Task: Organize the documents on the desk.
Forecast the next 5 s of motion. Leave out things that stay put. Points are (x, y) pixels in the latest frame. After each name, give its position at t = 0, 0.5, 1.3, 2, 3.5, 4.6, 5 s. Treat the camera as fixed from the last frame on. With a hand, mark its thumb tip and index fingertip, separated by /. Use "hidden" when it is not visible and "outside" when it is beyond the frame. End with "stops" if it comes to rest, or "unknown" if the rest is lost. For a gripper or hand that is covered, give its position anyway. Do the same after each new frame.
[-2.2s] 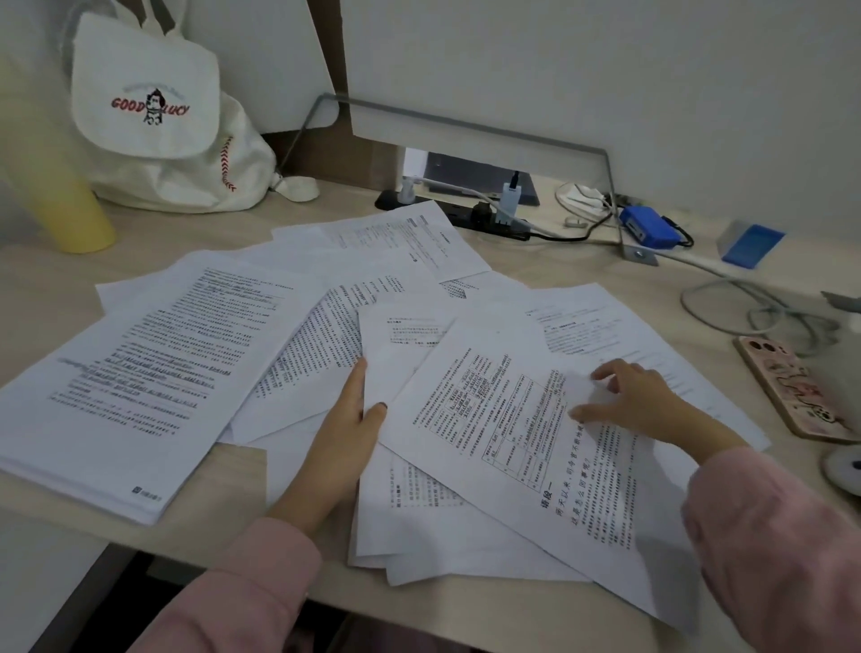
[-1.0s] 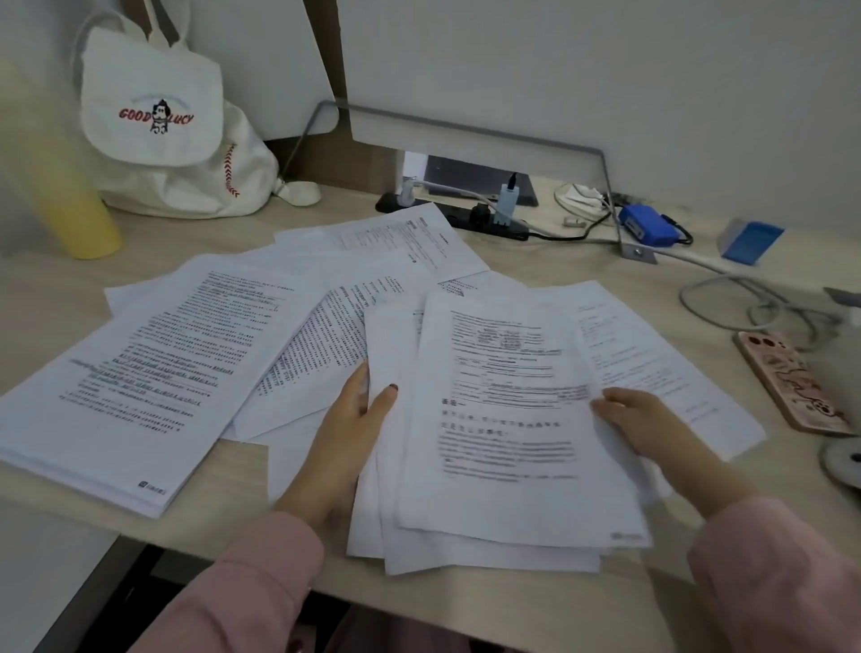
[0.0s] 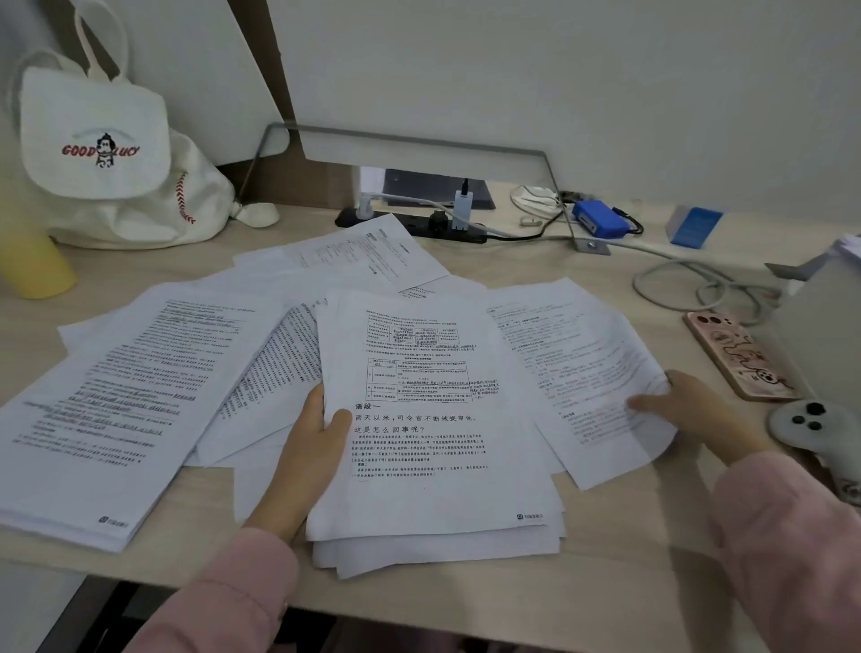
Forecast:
printed sheet with small text: (581, 374) (689, 269) (438, 410) (430, 412) hidden hidden hidden
printed sheet with text boxes: hidden (580, 372) (580, 372) (554, 371) (444, 414) hidden hidden
stack of printed papers: (430, 434) (436, 427) (437, 435) (437, 427) (440, 426) (137, 399) (123, 415)
left hand: (347, 407)/(349, 371) (348, 405)/(346, 368) (365, 411)/(347, 371) (358, 410)/(346, 368) (378, 405)/(355, 368) (27, 377)/(45, 365) (29, 392)/(43, 382)
right hand: (625, 405)/(647, 392) (698, 338)/(701, 315) (520, 421)/(535, 442) (614, 404)/(622, 405) (358, 486)/(350, 445) (225, 417)/(205, 398) (170, 409)/(174, 398)

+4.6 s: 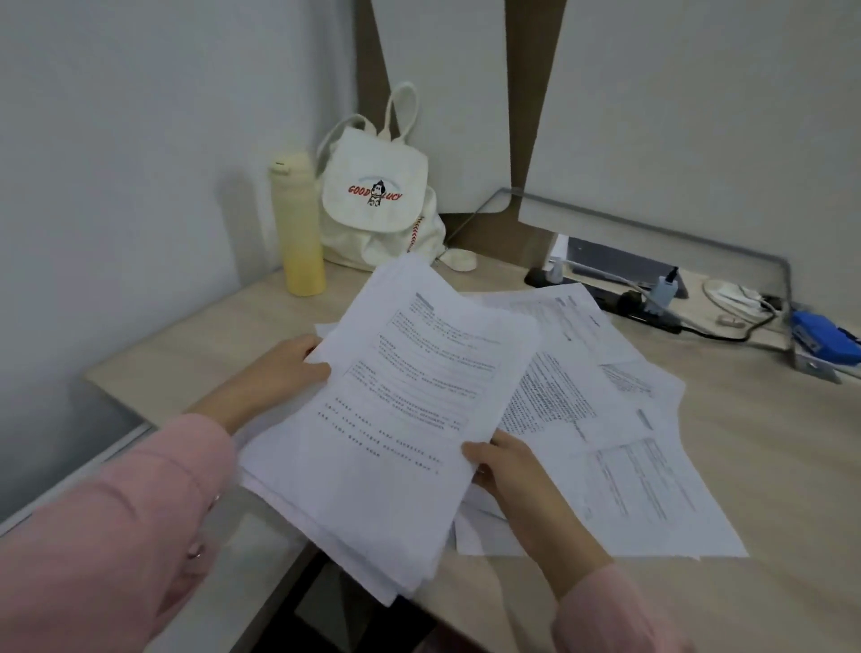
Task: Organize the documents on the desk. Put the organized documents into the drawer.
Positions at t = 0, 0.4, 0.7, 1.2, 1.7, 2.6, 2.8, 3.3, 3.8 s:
stack of printed papers: (397, 411) (365, 413) (367, 420) (558, 293) (712, 327) (732, 409) (764, 422) (796, 457) (859, 600)
left hand: (328, 369)/(338, 361) (307, 375)/(312, 369) (319, 387)/(313, 398) (463, 312)/(428, 275) (569, 326)/(568, 292) (639, 370)/(598, 330) (688, 182)/(646, 220) (733, 245)/(679, 228) (744, 504)/(738, 477)
right hand: (463, 451)/(446, 427) (415, 426)/(413, 416) (414, 437)/(416, 414) (616, 382)/(602, 341) (743, 384)/(727, 332) (732, 463)/(718, 429) (759, 452)/(743, 412) (772, 464)/(748, 434) outside

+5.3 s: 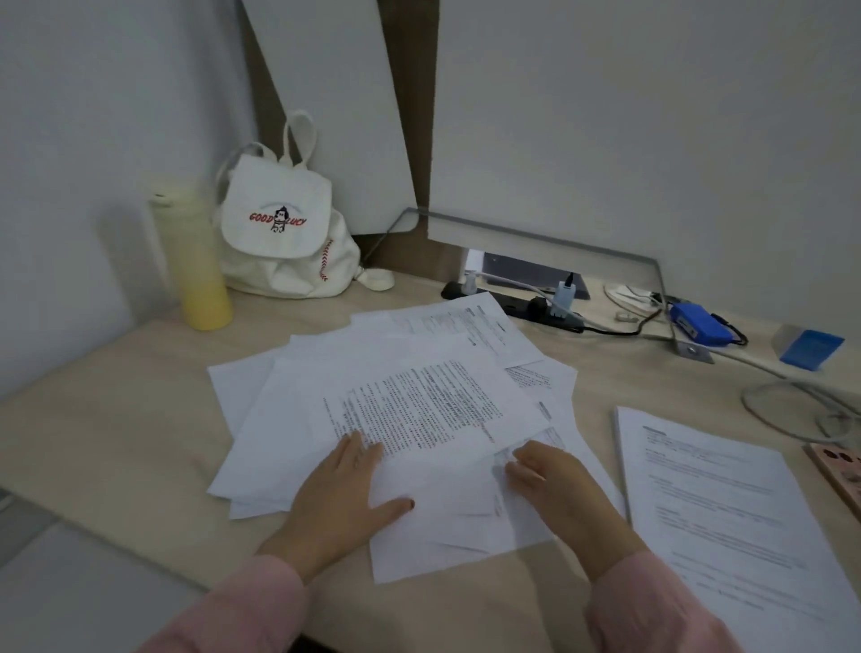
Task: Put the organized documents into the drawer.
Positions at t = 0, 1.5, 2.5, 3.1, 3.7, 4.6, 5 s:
sheet with dense paragraph: (404, 411) (346, 456) (340, 479) (293, 479) (318, 539) hidden hidden
printed sheet with bold subheadings: hidden (478, 429) (450, 431) (435, 437) (434, 460) (314, 484) (338, 481)
left hand: (425, 492)/(379, 420) (292, 460)/(262, 451) (334, 516)/(332, 489) (213, 447)/(237, 456) (232, 478)/(250, 465) (231, 444)/(225, 424) (245, 443)/(244, 438)
right hand: (513, 455)/(514, 454) (533, 439)/(539, 461) (468, 519)/(437, 489) (532, 496)/(504, 506) (539, 479)/(508, 449) (516, 427)/(521, 423) (481, 409)/(497, 406)

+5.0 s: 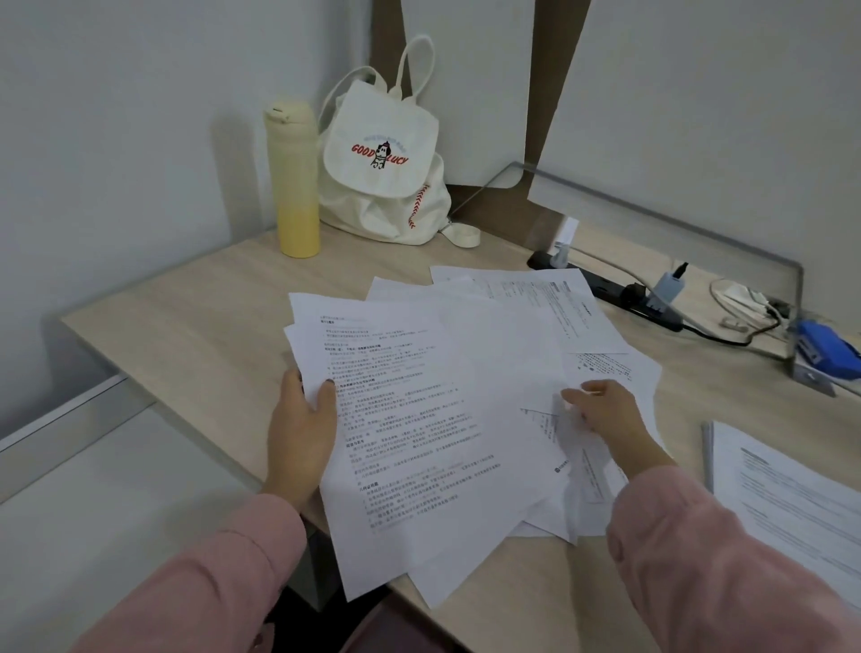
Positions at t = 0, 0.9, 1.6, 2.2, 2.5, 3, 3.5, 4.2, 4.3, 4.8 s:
printed sheet with bold subheadings: (410, 431) (423, 433) (356, 452) (411, 455) (365, 448) hidden hidden hidden hidden hidden
math worksheet: (518, 364) (528, 299) (466, 400) (485, 381) (446, 459) (452, 449) (421, 451) (413, 456) (417, 456) (423, 452)
left hand: (328, 375)/(327, 370) (340, 375)/(336, 365) (335, 377)/(347, 369) (340, 377)/(346, 370) (341, 378)/(346, 370) (359, 376)/(356, 370) (340, 384)/(339, 361) (329, 385)/(330, 362) (333, 386)/(333, 364) (336, 382)/(337, 360)
right hand: (561, 391)/(576, 392) (637, 317)/(623, 311) (570, 474)/(564, 484) (527, 430)/(562, 461) (418, 376)/(408, 401) (519, 388)/(529, 376) (525, 399)/(552, 374) (530, 402)/(568, 370) (534, 401)/(569, 381) (569, 399)/(564, 391)

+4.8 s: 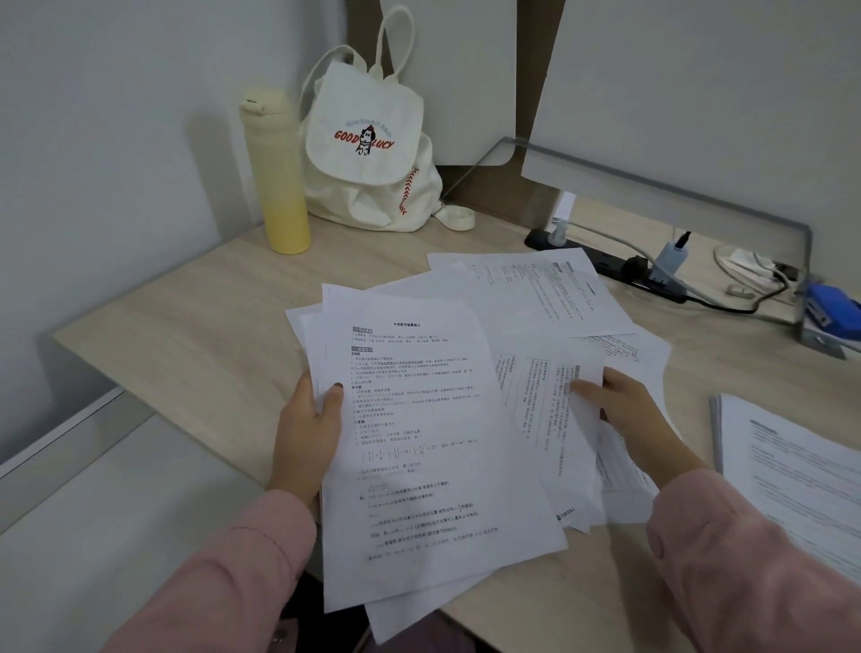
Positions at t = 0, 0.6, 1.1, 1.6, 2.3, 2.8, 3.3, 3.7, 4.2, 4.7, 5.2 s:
math worksheet: (428, 444) (430, 446) (388, 375) hidden hidden hidden hidden hidden hidden hidden hidden
printed sheet with text boxes: (545, 404) (572, 304) (483, 483) (411, 455) (425, 460) (420, 447) (421, 457) (428, 550) (437, 561) (402, 573) hidden
printed sheet with text boxes: hidden hidden hidden hidden hidden (506, 313) (439, 279) (386, 394) (427, 405) (336, 452) hidden
printed pages with bold subheadings: hidden hidden hidden hidden (533, 369) (512, 300) (439, 269) (486, 385) (520, 356) (435, 393) (458, 371)
left hand: (336, 381)/(334, 358) (342, 384)/(348, 365) (338, 378)/(354, 366) (360, 387)/(358, 368) (338, 394)/(355, 370) (336, 391)/(349, 366) (333, 388)/(344, 351) (310, 353)/(350, 368) (340, 389)/(348, 383) (353, 381)/(336, 355) (365, 366)/(360, 318)
right hand: (572, 382)/(567, 374) (646, 361)/(643, 352) (530, 340)/(532, 358) (383, 316)/(377, 300) (546, 365)/(553, 372) (559, 314)/(566, 312) (531, 333)/(512, 300) (512, 481)/(488, 471) (603, 430)/(587, 448) (426, 488)/(392, 472) (533, 389)/(529, 368)

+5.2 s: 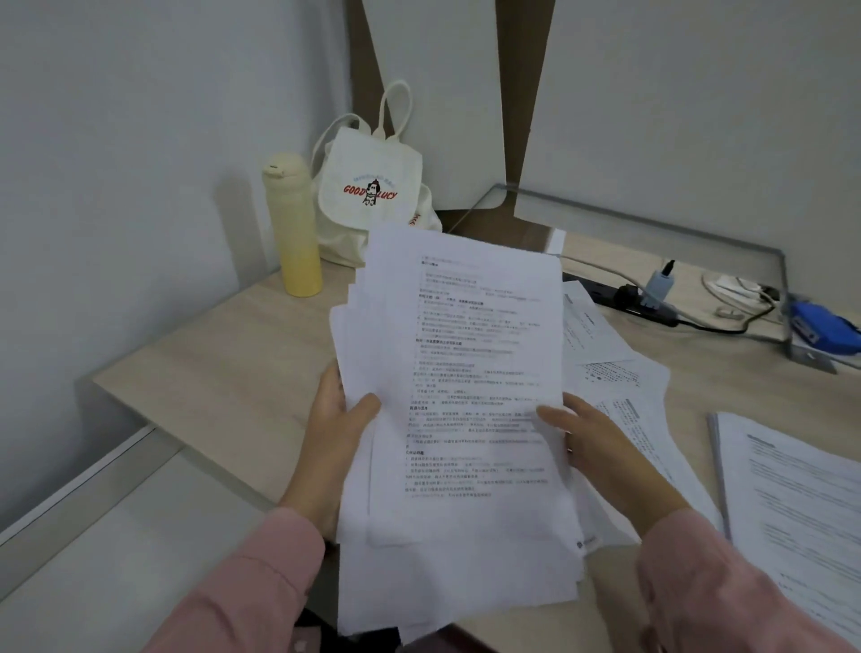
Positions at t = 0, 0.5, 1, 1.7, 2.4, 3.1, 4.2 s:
printed pages with bold subheadings: (464, 397) (553, 285) (535, 349) (825, 474) outside outside outside
left hand: (380, 395)/(374, 351) (449, 277)/(463, 241) (453, 347)/(452, 323) (699, 410)/(699, 384) (818, 565)/(751, 490) (752, 527)/(739, 480) (477, 438)/(484, 422)
right hand: (534, 411)/(530, 392) (615, 318)/(611, 280) (611, 384)/(595, 361) outside outside outside (657, 484)/(682, 463)

